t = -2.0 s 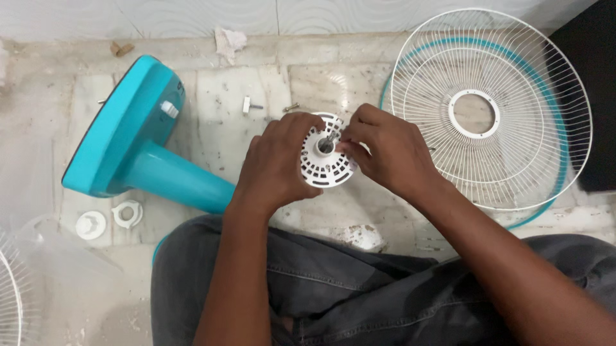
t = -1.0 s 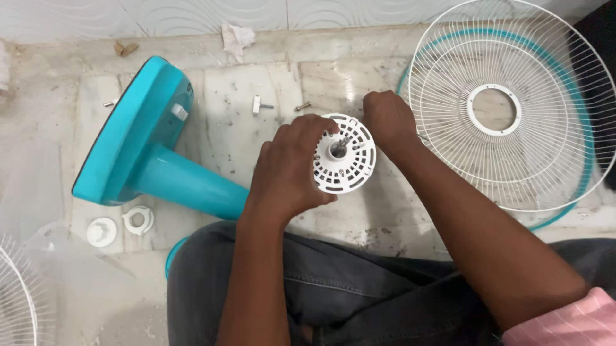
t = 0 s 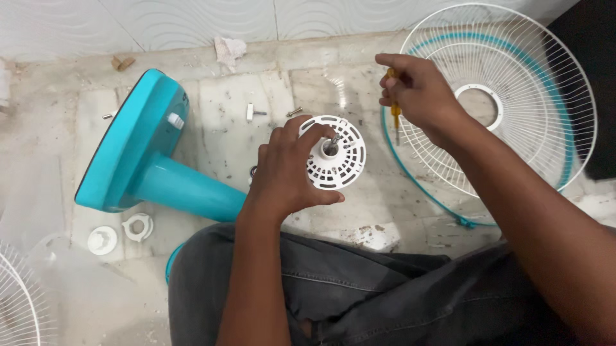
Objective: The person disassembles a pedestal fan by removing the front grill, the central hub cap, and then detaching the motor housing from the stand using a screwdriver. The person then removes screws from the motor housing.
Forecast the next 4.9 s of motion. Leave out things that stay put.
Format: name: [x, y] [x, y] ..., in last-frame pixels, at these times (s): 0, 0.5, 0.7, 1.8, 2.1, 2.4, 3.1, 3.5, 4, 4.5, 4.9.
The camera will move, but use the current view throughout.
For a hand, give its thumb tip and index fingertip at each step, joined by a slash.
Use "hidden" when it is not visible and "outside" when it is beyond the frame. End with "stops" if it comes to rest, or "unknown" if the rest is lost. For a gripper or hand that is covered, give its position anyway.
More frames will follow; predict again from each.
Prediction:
yellow-handled screwdriver: [395, 104] [409, 123] [388, 137] [365, 153] [360, 158] [359, 157] [358, 155] [352, 163] [357, 162] [350, 164] [352, 162]
right hand: [387, 84]/[379, 61] [412, 108]/[423, 97] [389, 128]/[402, 112] [363, 157]/[373, 134] [358, 166]/[364, 139] [355, 163]/[363, 138] [353, 162]/[359, 136] [353, 165]/[340, 150] [358, 163]/[356, 134] [355, 177]/[352, 151] [361, 157]/[352, 147]

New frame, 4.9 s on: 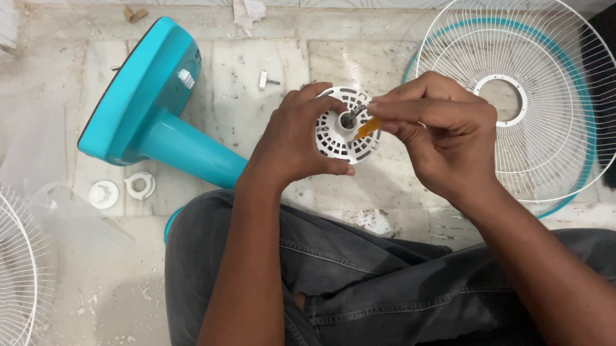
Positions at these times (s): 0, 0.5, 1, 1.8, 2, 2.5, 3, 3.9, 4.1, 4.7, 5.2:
yellow-handled screwdriver: [370, 126] [372, 123] [376, 122] [380, 116] [377, 122] [375, 122] [377, 122] [377, 120] [381, 110] stops
left hand: [350, 177]/[342, 110] [350, 178]/[343, 110] [350, 177]/[344, 110] [347, 178]/[342, 141] [347, 177]/[345, 139] [348, 177]/[348, 138] [348, 177]/[346, 137] [348, 177]/[347, 138] [348, 177]/[348, 138] [350, 173]/[347, 139] [338, 153]/[345, 140]
right hand: [380, 122]/[373, 109] [379, 120]/[378, 105] [379, 123]/[381, 99] [395, 105]/[389, 84] [379, 127]/[383, 97] [375, 127]/[379, 98] [379, 122]/[382, 98] [381, 115]/[385, 87] [397, 109]/[390, 89] [374, 128]/[380, 83] [379, 120]/[381, 84]

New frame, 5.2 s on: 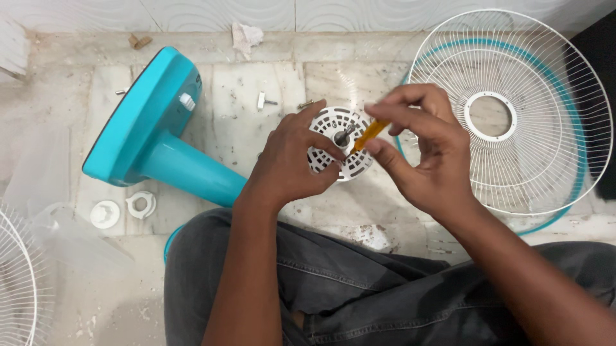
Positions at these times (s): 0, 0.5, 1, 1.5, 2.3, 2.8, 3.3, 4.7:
yellow-handled screwdriver: [367, 136] [366, 137] [365, 138] [364, 138] [397, 121] [388, 130] [387, 132] [361, 135]
left hand: [332, 173]/[339, 160] [338, 168]/[336, 157] [339, 169]/[335, 157] [340, 172]/[337, 156] [335, 161]/[334, 156] [335, 162]/[336, 137] [334, 160]/[338, 155] [332, 167]/[336, 158]
right hand: [369, 144]/[369, 112] [362, 145]/[365, 114] [361, 142]/[364, 113] [357, 149]/[358, 115] [403, 105]/[400, 76] [386, 118]/[378, 93] [385, 119]/[379, 94] [369, 137]/[364, 110]

